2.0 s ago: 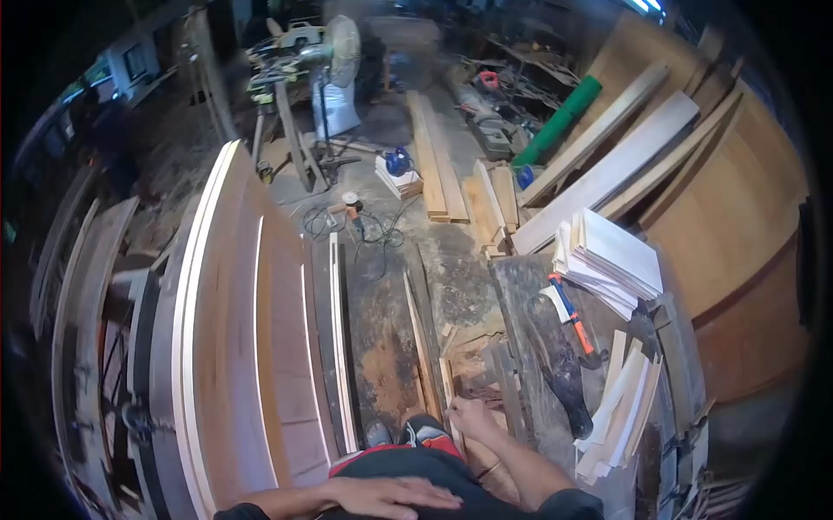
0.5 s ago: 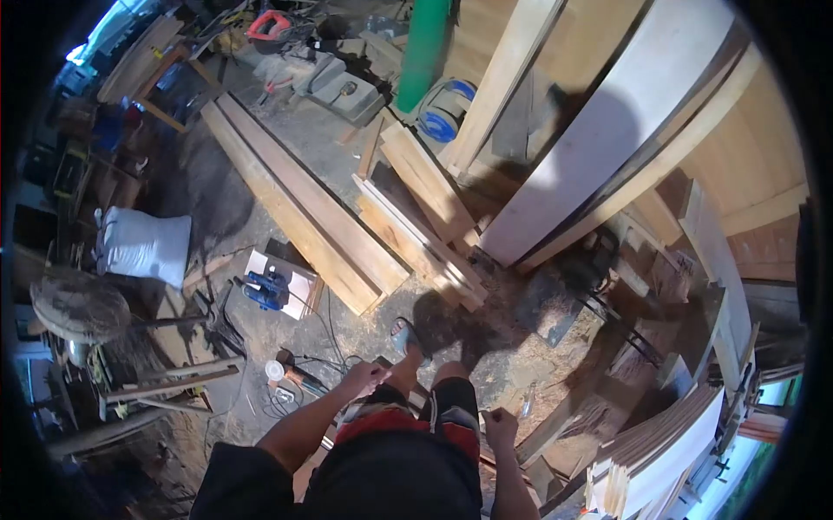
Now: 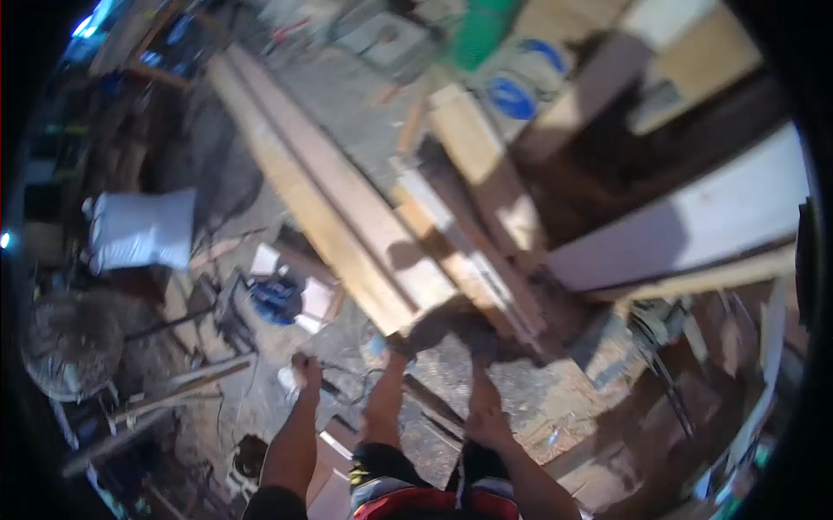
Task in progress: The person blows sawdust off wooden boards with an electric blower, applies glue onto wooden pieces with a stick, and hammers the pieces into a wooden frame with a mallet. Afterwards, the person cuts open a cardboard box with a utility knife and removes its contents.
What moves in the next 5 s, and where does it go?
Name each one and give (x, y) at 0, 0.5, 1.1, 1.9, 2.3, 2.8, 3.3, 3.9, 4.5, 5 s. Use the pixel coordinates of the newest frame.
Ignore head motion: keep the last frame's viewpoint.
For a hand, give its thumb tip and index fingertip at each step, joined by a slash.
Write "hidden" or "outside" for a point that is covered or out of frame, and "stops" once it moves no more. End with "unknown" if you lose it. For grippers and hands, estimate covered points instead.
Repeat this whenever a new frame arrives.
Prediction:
blue electric blower: (275, 299) (276, 297) (368, 327) (443, 227) (452, 234) (495, 306) (534, 365) (500, 320) (393, 309) (318, 360)
black blower nozzle with taped end: hidden hidden (336, 263) (392, 199) (400, 207) (435, 261) (471, 328) (444, 270) (356, 248) (287, 305)
left hand: (314, 357)/(316, 358) (276, 289)/(275, 294) (374, 356)/(367, 332) (405, 430)/(391, 408) (397, 434)/(388, 408) (392, 434)/(384, 406) (391, 434)/(383, 405) (387, 435)/(380, 408) (377, 424)/(369, 404) (333, 366)/(326, 352)
right hand: (467, 436)/(475, 413) (427, 428)/(444, 409) (364, 335)/(386, 306) (418, 178)/(435, 185) (428, 189)/(444, 195) (482, 259)/(494, 259) (528, 328)/(539, 318) (494, 285)/(503, 274) (375, 288)/(393, 265) (309, 371)/(325, 351)

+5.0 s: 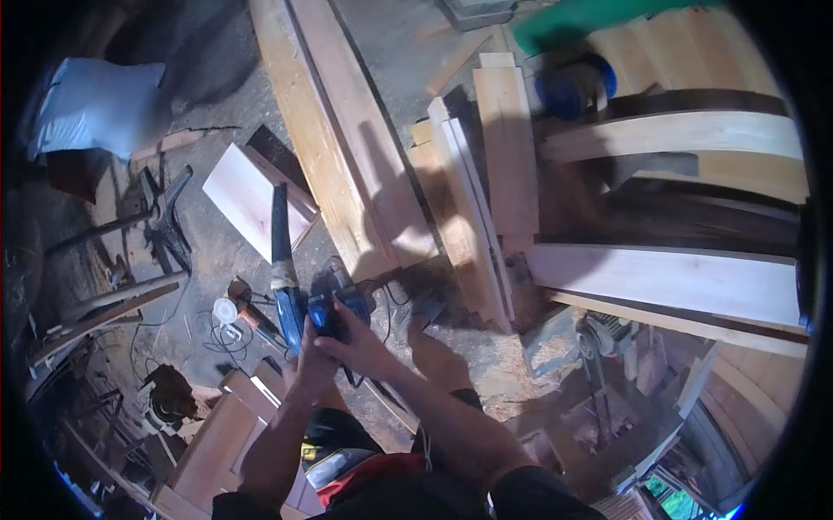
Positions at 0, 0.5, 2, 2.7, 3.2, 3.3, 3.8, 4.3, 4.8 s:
blue electric blower: (312, 316) (265, 228) (261, 221) stops
black blower nozzle with taped end: (281, 234) (239, 175) (249, 165) stops
pair of grooved boards with dark mortise: (471, 214) (476, 192) (371, 178) (371, 178) (376, 183) (376, 176) (349, 192) stops
wide grooved board with tenons: (445, 227) (445, 227) (457, 196) (431, 177) (420, 182) (413, 187) (408, 210) (414, 194) (386, 164)
left hand: (349, 332)/(334, 310) (276, 237)/(267, 227) (285, 226)/(266, 216) (305, 245)/(300, 238) (400, 253)/(381, 231) (419, 247)/(392, 224) (383, 261)/(370, 245) stops
right hand: (322, 339)/(334, 308) (484, 269)/(500, 252) (481, 245)/(498, 231) (457, 238)/(470, 229) (437, 249)/(449, 238) (434, 256)/(447, 246) (424, 260)/(435, 244) (436, 254)/(447, 241) (401, 203)/(410, 186)

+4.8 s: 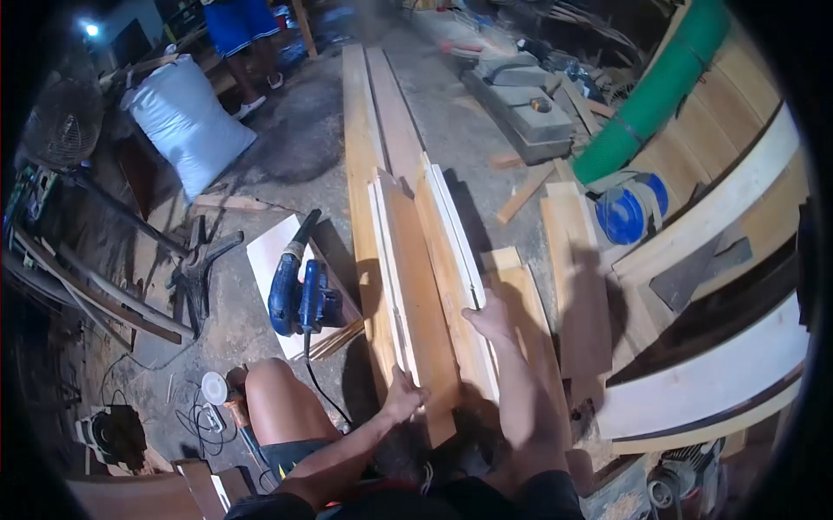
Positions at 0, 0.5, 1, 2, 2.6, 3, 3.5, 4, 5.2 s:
blue electric blower: (301, 296) (301, 296) (301, 292) (491, 391) (495, 456) (469, 355) (470, 336) (458, 298) hidden
black blower nozzle with taped end: (306, 230) (306, 230) (302, 234) (374, 321) (300, 378) (310, 306) (242, 206) (242, 206) (310, 195)
pair of grooved boards with dark mortise: (406, 292) (431, 283) (419, 269) stops
wide grooved board with tenons: (456, 266) (456, 271) (439, 260) stops
left hand: (425, 391)/(411, 365) (458, 371)/(438, 341) (271, 305)/(279, 312) (360, 311)/(363, 301) (345, 312)/(350, 304) (340, 319)/(346, 309) (349, 323)/(354, 312) (353, 281)/(359, 284) (330, 218)/(324, 224)
right hand: (468, 311)/(480, 294) (464, 306)/(471, 304) (311, 292)/(318, 283) (506, 349)/(510, 322) (514, 406)/(524, 372) (475, 280)/(483, 264) (466, 272)/(476, 259) (469, 259)/(485, 246) (439, 396)/(458, 376)

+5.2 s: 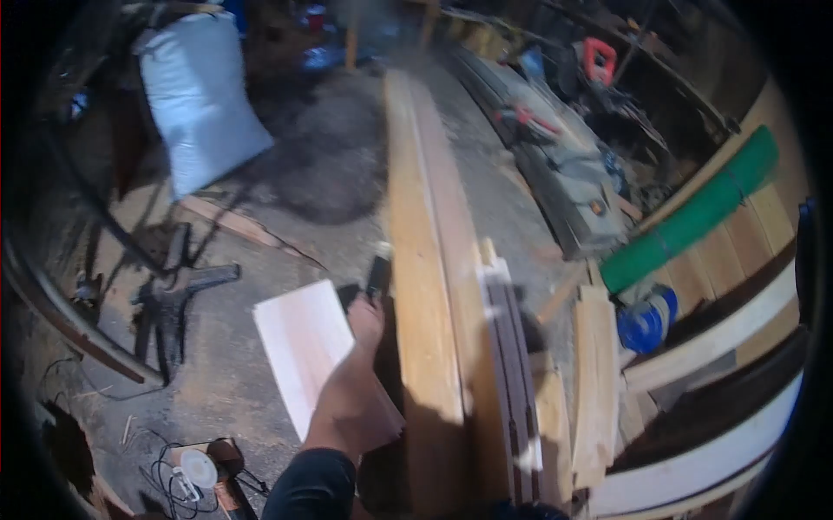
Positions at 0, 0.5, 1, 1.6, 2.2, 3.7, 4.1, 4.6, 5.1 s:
blue electric blower: hidden hidden outside outside outside outside outside (567, 482) (560, 396)
black blower nozzle with taped end: (377, 276) (386, 373) outside (457, 517) outside (475, 506) (462, 503) (559, 485) (539, 366)

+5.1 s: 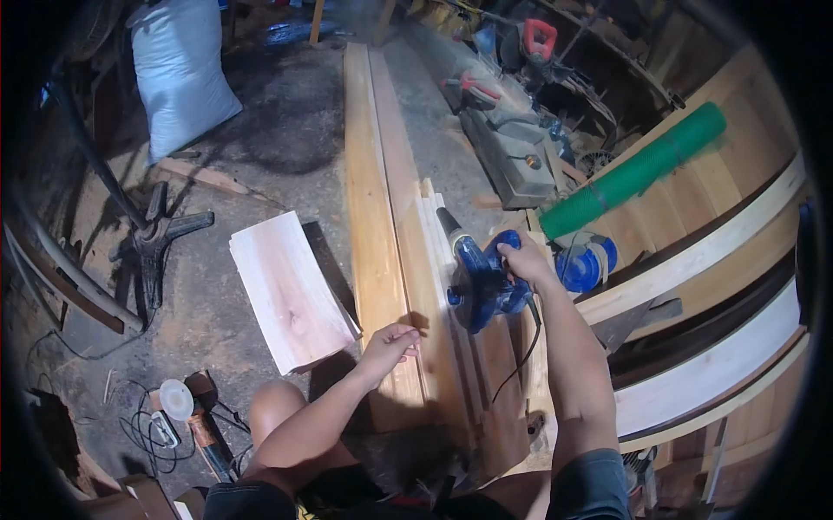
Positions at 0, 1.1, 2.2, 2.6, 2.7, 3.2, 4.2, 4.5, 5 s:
blue electric blower: (487, 286) (589, 440) (368, 379) (350, 349) (341, 348) (293, 279) hidden hidden hidden
black blower nozzle with taped end: (450, 226) (509, 422) (372, 294) (362, 278) (358, 272) (338, 228) hidden hidden hidden
wide grooved board with tenons: (458, 318) (458, 318) (458, 318) (458, 318) (458, 318) (471, 284) hidden hidden hidden
left hand: (415, 333)/(418, 334) (438, 367)/(437, 366) (374, 343)/(362, 326) (353, 338)/(344, 322) (340, 333)/(334, 316) (309, 291)/(301, 262) outside unknown
right hand: (501, 247)/(506, 236) (588, 412)/(581, 387) (368, 376)/(393, 352) (335, 357)/(355, 322) (348, 361)/(362, 326) (455, 365)/(490, 334) unknown

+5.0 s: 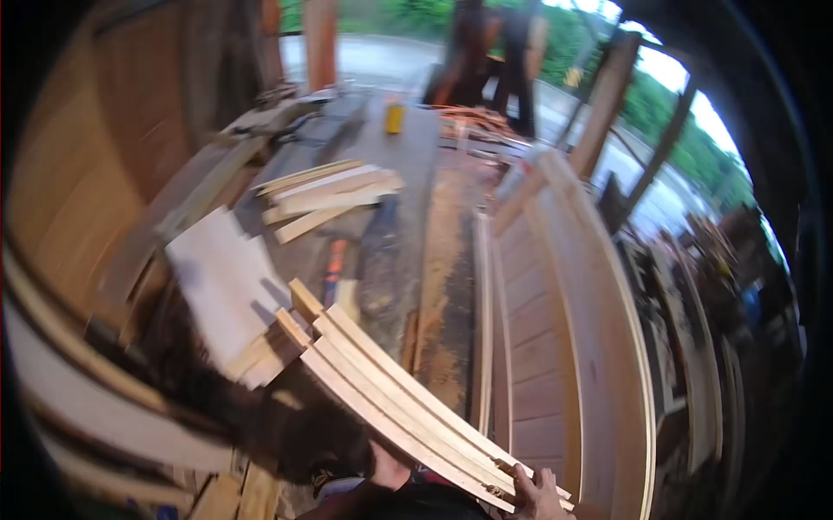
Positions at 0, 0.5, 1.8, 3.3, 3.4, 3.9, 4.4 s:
pair of grooved boards with dark mortise: (397, 419) (436, 416) (506, 209) (432, 100) (432, 100) (434, 98) (421, 103)
wide grooved board with tenons: (416, 396) (465, 411) (516, 208) (443, 93) (442, 95) (444, 100) (435, 113)
left hand: (366, 431)/(401, 418) (412, 394)/(444, 416) (484, 226)/(501, 234) (469, 172)/(466, 179) (471, 160)/(465, 166) (472, 133)/(454, 124) (445, 136)/(437, 129)
right hand: (511, 513)/(516, 468) outside/(466, 519) (560, 279)/(566, 250) (455, 114)/(451, 115) (454, 115)/(450, 116) (467, 118)/(463, 123) (459, 131)/(456, 136)

